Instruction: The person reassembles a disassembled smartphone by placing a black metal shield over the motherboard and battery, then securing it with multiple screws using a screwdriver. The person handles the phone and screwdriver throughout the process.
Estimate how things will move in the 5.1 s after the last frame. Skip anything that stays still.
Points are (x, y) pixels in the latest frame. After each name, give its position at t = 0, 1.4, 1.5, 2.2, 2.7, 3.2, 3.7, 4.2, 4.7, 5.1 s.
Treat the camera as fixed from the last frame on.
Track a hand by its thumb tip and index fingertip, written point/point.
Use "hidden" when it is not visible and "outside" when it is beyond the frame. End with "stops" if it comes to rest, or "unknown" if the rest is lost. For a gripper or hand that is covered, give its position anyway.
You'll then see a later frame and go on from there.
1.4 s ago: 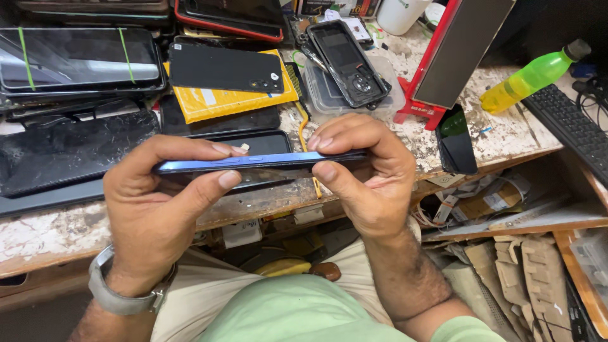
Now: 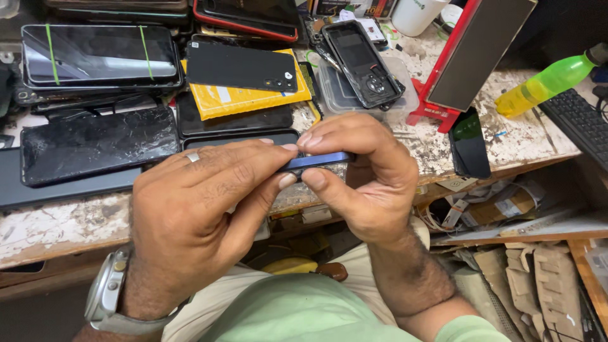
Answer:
blue smartphone with open back: (290, 163) (304, 141) (293, 135) (216, 119) (241, 136) (261, 152) (268, 162) (295, 167) (253, 178) (257, 200)
left hand: (282, 178)/(287, 151) (285, 156)/(274, 121) (271, 149)/(264, 125) (111, 124)/(114, 100) (127, 140)/(128, 105) (213, 156)/(199, 135) (241, 170)/(233, 144) (162, 171)/(227, 102) (215, 198)/(216, 168) (229, 232)/(226, 202)
right hand: (308, 175)/(322, 150) (306, 155)/(318, 131) (315, 160)/(334, 105) (284, 159)/(304, 117) (325, 166)/(331, 142) (333, 175)/(339, 157) (299, 169)/(312, 153) (329, 192)/(325, 208) (322, 189)/(353, 123) (285, 197)/(319, 130)

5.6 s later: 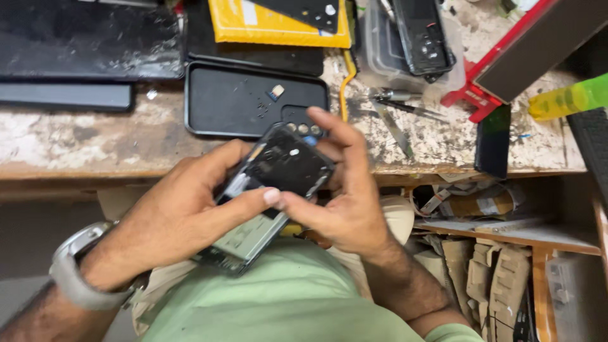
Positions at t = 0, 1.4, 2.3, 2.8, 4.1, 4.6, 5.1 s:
blue smartphone with open back: (263, 198) (166, 141) (183, 132) (175, 137) (197, 135) stops
silver precision screwdriver: (396, 95) (387, 98) (439, 81) (369, 116) (290, 128) (284, 137) (289, 134)
left hand: (259, 204)/(260, 181) (159, 121)/(102, 39) (185, 112)/(175, 56) (187, 124)/(184, 76) (219, 129)/(222, 107) (210, 123)/(219, 114) (211, 128)/(223, 125)
right hand: (281, 200)/(318, 116) (394, 105)/(391, 86) (447, 76)/(461, 69) (373, 122)/(383, 111) (281, 137)/(292, 132) (275, 148)/(280, 145) (283, 142)/(293, 136)

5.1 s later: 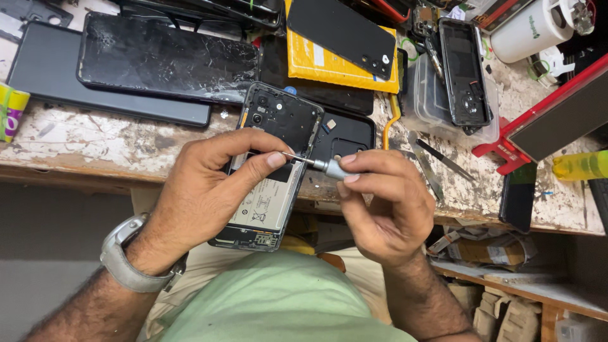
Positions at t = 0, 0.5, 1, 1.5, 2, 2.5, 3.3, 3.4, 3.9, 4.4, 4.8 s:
blue smartphone with open back: (266, 167) (266, 171) (266, 175) (263, 177) (260, 179) (261, 181) (243, 169) (238, 163) (244, 162) (260, 159) (260, 162)
silver precision screwdriver: (337, 169) (347, 164) (315, 120) (295, 115) (283, 102) (277, 101) (422, 107) (411, 127) (384, 153) (356, 170) (343, 169)
left hand: (279, 160)/(287, 157) (281, 164)/(290, 148) (273, 176)/(291, 142) (271, 181)/(288, 149) (267, 181)/(283, 153) (263, 182)/(280, 156) (251, 171)/(265, 142) (242, 165)/(255, 135) (261, 157)/(265, 139) (281, 163)/(285, 144) (277, 161)/(282, 151)
right hand: (340, 180)/(356, 179) (348, 173)/(367, 171) (319, 132)/(334, 124) (298, 128)/(300, 97) (288, 107)/(283, 75) (285, 108)/(269, 83) (431, 89)/(458, 67) (416, 118)/(440, 106) (377, 153)/(398, 135) (352, 176)/(394, 159) (338, 175)/(379, 159)

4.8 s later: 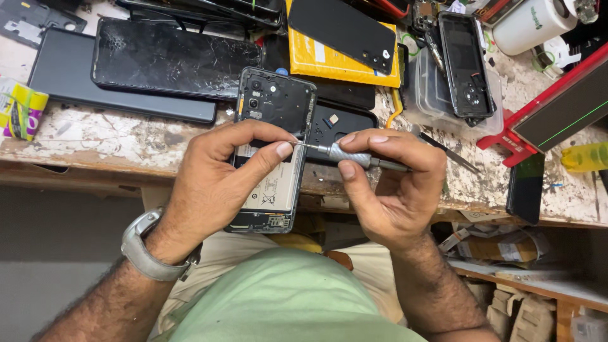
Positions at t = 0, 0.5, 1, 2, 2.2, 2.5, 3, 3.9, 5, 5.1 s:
silver precision screwdriver: (350, 156) (352, 156) (370, 150) (324, 141) (335, 143) (329, 134) (332, 140) (318, 128) (357, 131) (354, 131)
left hand: (285, 150)/(290, 141) (282, 150)/(289, 143) (281, 153)/(288, 132) (277, 157)/(287, 130) (277, 158)/(288, 129) (274, 158)/(285, 128) (275, 157)/(286, 129) (275, 153)/(283, 121) (273, 137)/(283, 119) (275, 138)/(285, 118)
right hand: (345, 162)/(385, 143) (348, 163)/(386, 144) (362, 157)/(404, 141) (335, 166)/(340, 134) (332, 152)/(329, 116) (328, 151)/(323, 118) (332, 151)/(322, 108) (320, 141)/(321, 119) (356, 134)/(367, 122) (349, 133)/(360, 122)

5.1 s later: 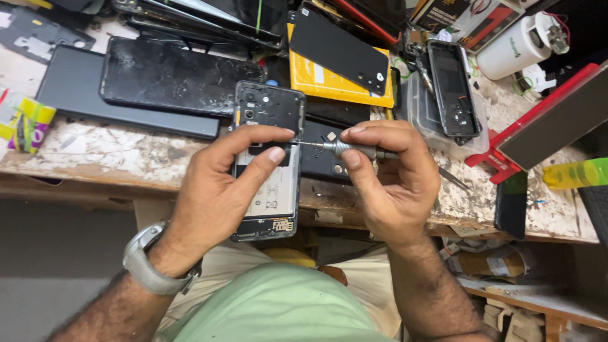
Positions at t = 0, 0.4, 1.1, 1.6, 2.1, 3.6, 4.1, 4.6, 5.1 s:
blue smartphone with open back: (267, 161) (268, 160) (267, 161) (229, 102) (236, 107) (243, 118) (252, 120) (250, 120) (241, 118)
silver precision screwdriver: (353, 150) (341, 152) (338, 158) (385, 162) (359, 177) (344, 176) (347, 177) (353, 179) (344, 176)
left hand: (278, 155)/(287, 136) (282, 156)/(285, 147) (281, 158)/(285, 144) (252, 149)/(225, 67) (258, 154)/(232, 62) (263, 163)/(243, 71) (268, 164)/(253, 75) (272, 167)/(253, 73) (263, 164)/(243, 68)
right hand: (349, 152)/(359, 141) (338, 155)/(349, 139) (331, 162)/(345, 144) (390, 170)/(412, 153) (359, 182)/(375, 167) (339, 184)/(339, 158) (342, 185)/(342, 162) (354, 179)/(354, 156) (340, 186)/(343, 165)

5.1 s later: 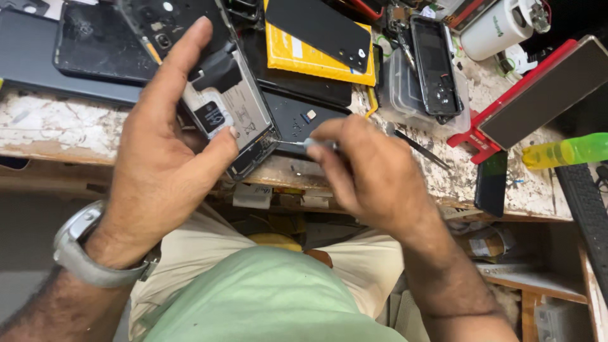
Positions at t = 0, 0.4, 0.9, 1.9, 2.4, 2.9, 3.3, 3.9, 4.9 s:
blue smartphone with open back: (204, 78) (170, 68) (194, 89) (250, 107) (248, 109) (233, 88) (234, 87) (234, 86) (237, 77)
silver precision screwdriver: (318, 144) (341, 117) (325, 116) (340, 135) (343, 139) (324, 167) (316, 166) (312, 159) (314, 152)
left hand: (232, 130)/(204, 22) (206, 119)/(164, 16) (226, 111)/(218, 66) (272, 124)/(275, 115) (270, 126)/(271, 105) (252, 128)/(250, 62) (255, 128)/(254, 61) (254, 125)/(253, 56) (255, 118)/(251, 49)
right hand: (315, 155)/(316, 132) (330, 121)/(342, 106) (316, 120)/(327, 101) (336, 144)/(369, 124) (334, 148)/(367, 137) (323, 174)/(346, 164) (316, 175)/(335, 167) (308, 168)/(313, 142) (313, 162)/(317, 142)

